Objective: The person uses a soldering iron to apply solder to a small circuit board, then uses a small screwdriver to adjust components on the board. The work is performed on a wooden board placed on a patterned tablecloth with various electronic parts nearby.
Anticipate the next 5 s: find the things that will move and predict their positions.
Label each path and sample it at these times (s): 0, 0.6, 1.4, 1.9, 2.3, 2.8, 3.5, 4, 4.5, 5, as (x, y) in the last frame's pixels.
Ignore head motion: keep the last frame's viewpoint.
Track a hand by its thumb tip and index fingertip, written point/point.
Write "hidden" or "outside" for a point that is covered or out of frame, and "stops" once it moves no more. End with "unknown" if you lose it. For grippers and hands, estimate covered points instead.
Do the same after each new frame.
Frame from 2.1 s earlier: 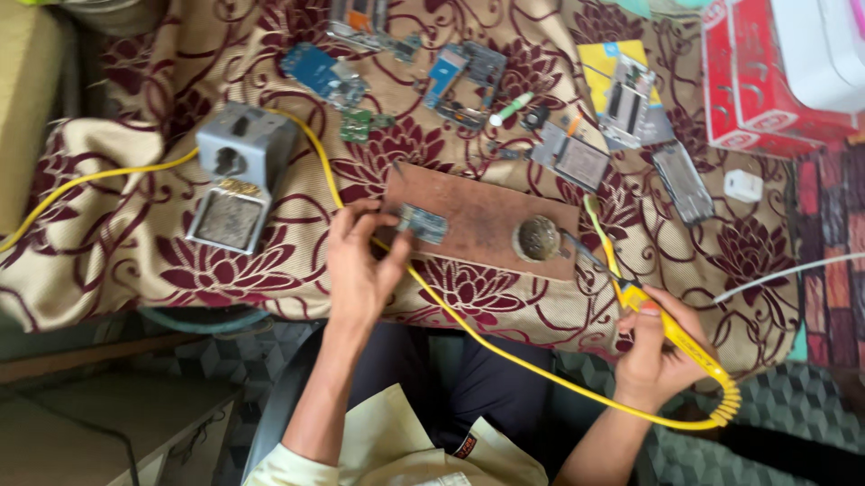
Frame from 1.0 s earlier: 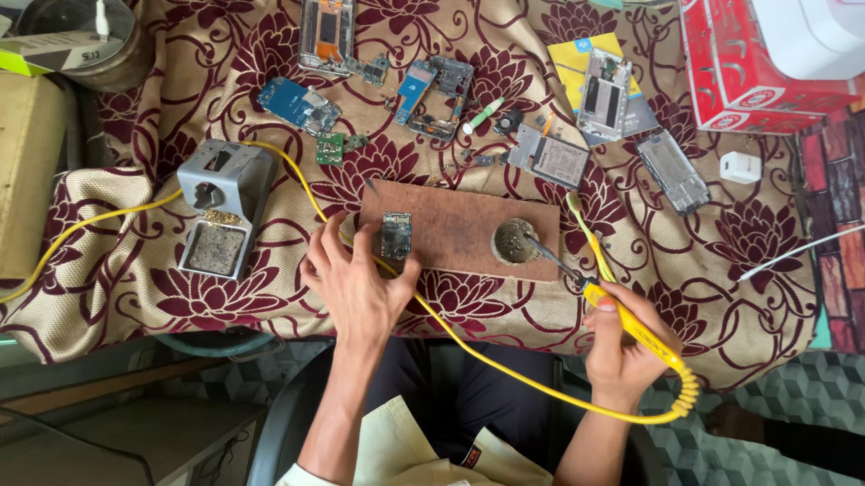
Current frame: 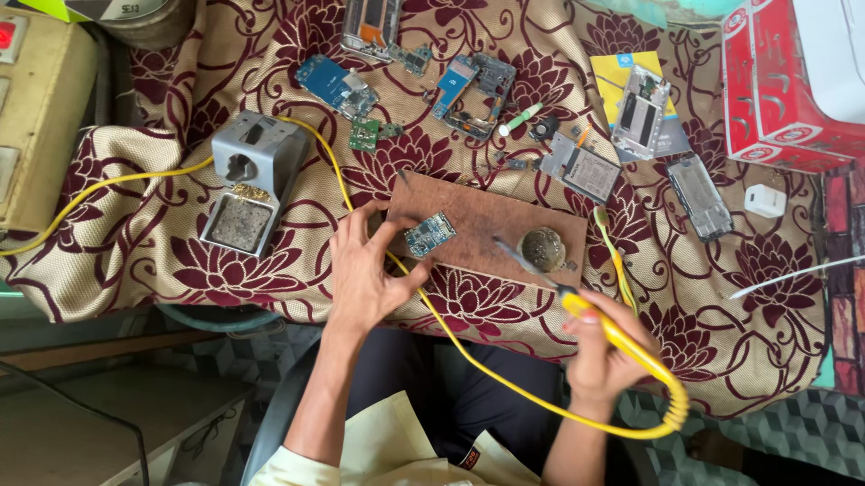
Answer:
yellow soldering iron: (587, 313) (539, 307) (536, 304) (537, 306) (535, 304) (523, 306) (540, 302) (533, 299) stops
left hand: (423, 269)/(411, 226) (415, 270)/(403, 226) (414, 269)/(401, 230) (414, 269)/(401, 229) (415, 270)/(401, 230) (414, 269)/(400, 228) (431, 264)/(420, 226) (437, 265)/(434, 229) stops
right hand: (590, 308)/(589, 292) (535, 300)/(532, 285) (533, 299)/(529, 283) (533, 300)/(531, 283) (531, 297)/(527, 282) (521, 301)/(517, 283) (539, 297)/(537, 280) (531, 294)/(528, 278) stops

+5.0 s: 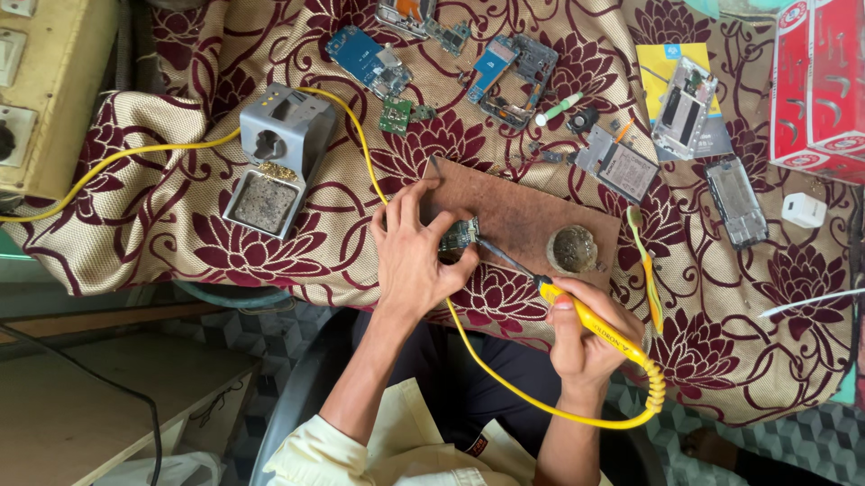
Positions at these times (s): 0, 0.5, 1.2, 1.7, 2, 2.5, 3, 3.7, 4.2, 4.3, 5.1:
yellow soldering iron: (565, 301) (614, 312) (639, 315) (555, 295) (555, 299) (554, 296) (551, 297) (551, 296) (627, 331) (635, 333) (565, 330)
left hand: (469, 257)/(465, 222) (468, 256)/(462, 222) (467, 259)/(465, 223) (467, 259)/(463, 223) (465, 262)/(460, 225) (464, 260)/(460, 225) (464, 261)/(459, 225) (464, 261)/(458, 225) (442, 241)/(448, 229) (437, 233)/(445, 230) (469, 256)/(462, 218)
right hand: (567, 294)/(564, 277) (620, 306)/(617, 287) (646, 315)/(643, 298) (554, 288)/(553, 271) (554, 290)/(552, 271) (554, 287)/(552, 271) (550, 290)/(548, 271) (551, 289)/(550, 271) (633, 323)/(631, 306) (641, 325)/(640, 310) (566, 321)/(567, 300)

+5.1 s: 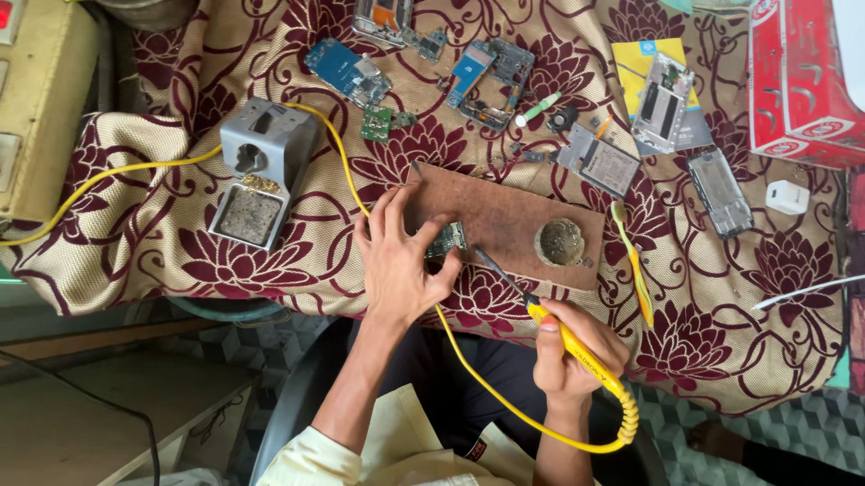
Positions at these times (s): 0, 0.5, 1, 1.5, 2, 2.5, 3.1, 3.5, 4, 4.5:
yellow soldering iron: (551, 324) (545, 319) (546, 320) (544, 318) (563, 322) (620, 316) (564, 316) (546, 307) (544, 307) (540, 302)
right hand: (552, 315)/(552, 295) (548, 313)/(546, 294) (548, 312)/(546, 293) (547, 309)/(543, 292) (569, 315)/(566, 295) (629, 308)/(624, 293) (568, 310)/(566, 292) (549, 300)/(544, 282) (547, 299)/(541, 281) (543, 296)/(538, 278)

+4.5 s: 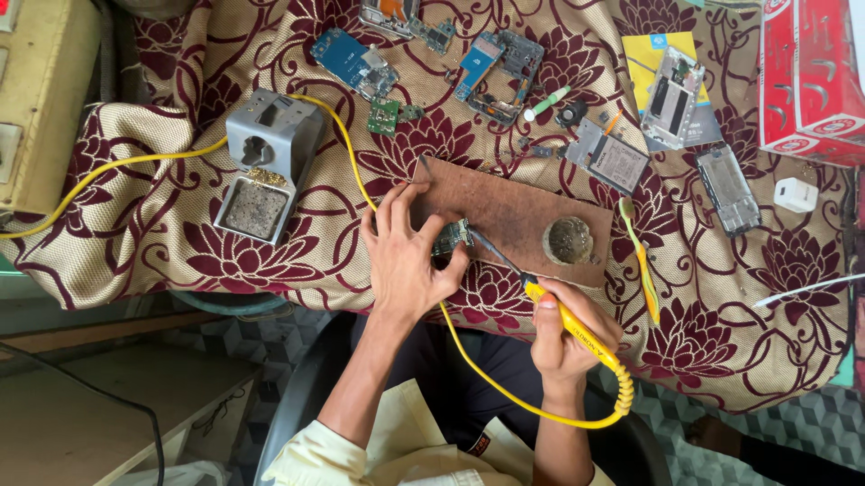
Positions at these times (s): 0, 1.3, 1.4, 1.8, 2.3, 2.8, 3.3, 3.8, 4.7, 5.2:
yellow soldering iron: (549, 301) (546, 310) (550, 317) (548, 309) (549, 313) (596, 322) (628, 338) (634, 336) (564, 324) (565, 301)
small rectangular blue circuit board: (451, 236) (452, 236) (451, 236) (452, 235) (452, 233) (460, 235) (459, 232) (440, 229) (724, 419) (689, 466)
left hand: (461, 253)/(450, 226) (462, 251)/(451, 224) (462, 251)/(450, 224) (461, 250)/(450, 223) (461, 248)/(450, 220) (449, 266)/(433, 201) (451, 257)/(429, 216) (433, 260)/(404, 220) (599, 460)/(728, 375) (605, 463)/(729, 402)
right hand: (552, 296)/(548, 277) (551, 302)/(548, 283) (556, 308)/(551, 290) (553, 302)/(548, 283) (551, 305)/(550, 287) (579, 331)/(593, 314) (610, 343)/(620, 336) (616, 342)/(629, 329) (556, 305)/(560, 286) (543, 278)/(547, 259)

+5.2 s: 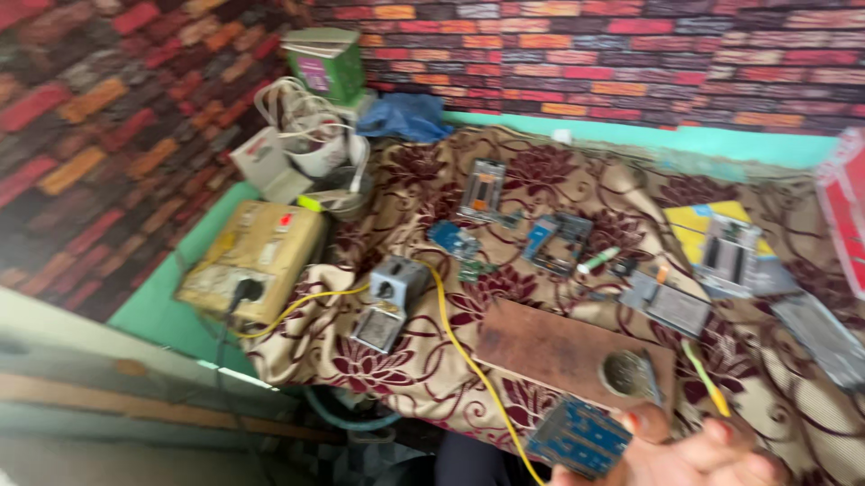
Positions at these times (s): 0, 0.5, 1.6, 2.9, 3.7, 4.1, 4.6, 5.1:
yellow soldering iron: (668, 467) (661, 436) (667, 462) (655, 402) (654, 406) (694, 455) (698, 463) (707, 468)
small rectangular blue circuit board: (578, 439) (536, 457) (494, 282) (507, 279) stops
small green circuit board: (470, 270) (470, 270) (470, 270) (470, 270) (519, 341) (528, 359) (537, 354) (539, 352)
left hand: (555, 468)/(625, 415) outside/(574, 437) (499, 302)/(478, 275) (457, 314)/(450, 330) (509, 362)/(506, 325) (520, 379)/(515, 334) (530, 370)/(507, 326) (540, 365)/(528, 324)
right hand: (634, 436)/(636, 416) (604, 413)/(604, 393) (649, 473)/(645, 442) (640, 400)/(645, 395) (641, 407)/(654, 402) (690, 461)/(701, 446) (697, 479)/(717, 460) (703, 481)/(725, 461)

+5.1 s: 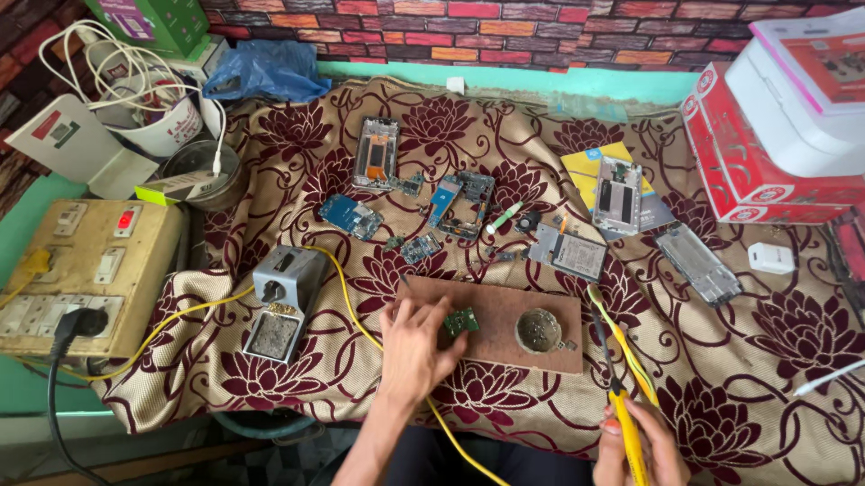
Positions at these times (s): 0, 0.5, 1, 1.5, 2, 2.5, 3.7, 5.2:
yellow soldering iron: (620, 405) (626, 411) (648, 423) (622, 404) (626, 407) (613, 390) (635, 384) (554, 321)
small green circuit board: (461, 321) (429, 291) (397, 262) (366, 233) stops
irregular teal circuit board with metal shield: (409, 186) (409, 186) (428, 188) (459, 263) (443, 310) (463, 314) (464, 313) (450, 320)
left hand: (463, 335)/(447, 294) (374, 209)/(374, 185) (413, 187)/(412, 178) (427, 265)/(428, 233) (420, 309)/(430, 294) (446, 323)/(449, 309) (452, 317)/(447, 295) (447, 347)/(444, 313)
right hand: (618, 418)/(635, 396) (633, 436)/(632, 399) (647, 428)/(642, 397) (626, 423)/(636, 390) (625, 418)/(631, 392) (618, 383)/(621, 371) (628, 392)/(630, 363) (552, 307)/(559, 302)

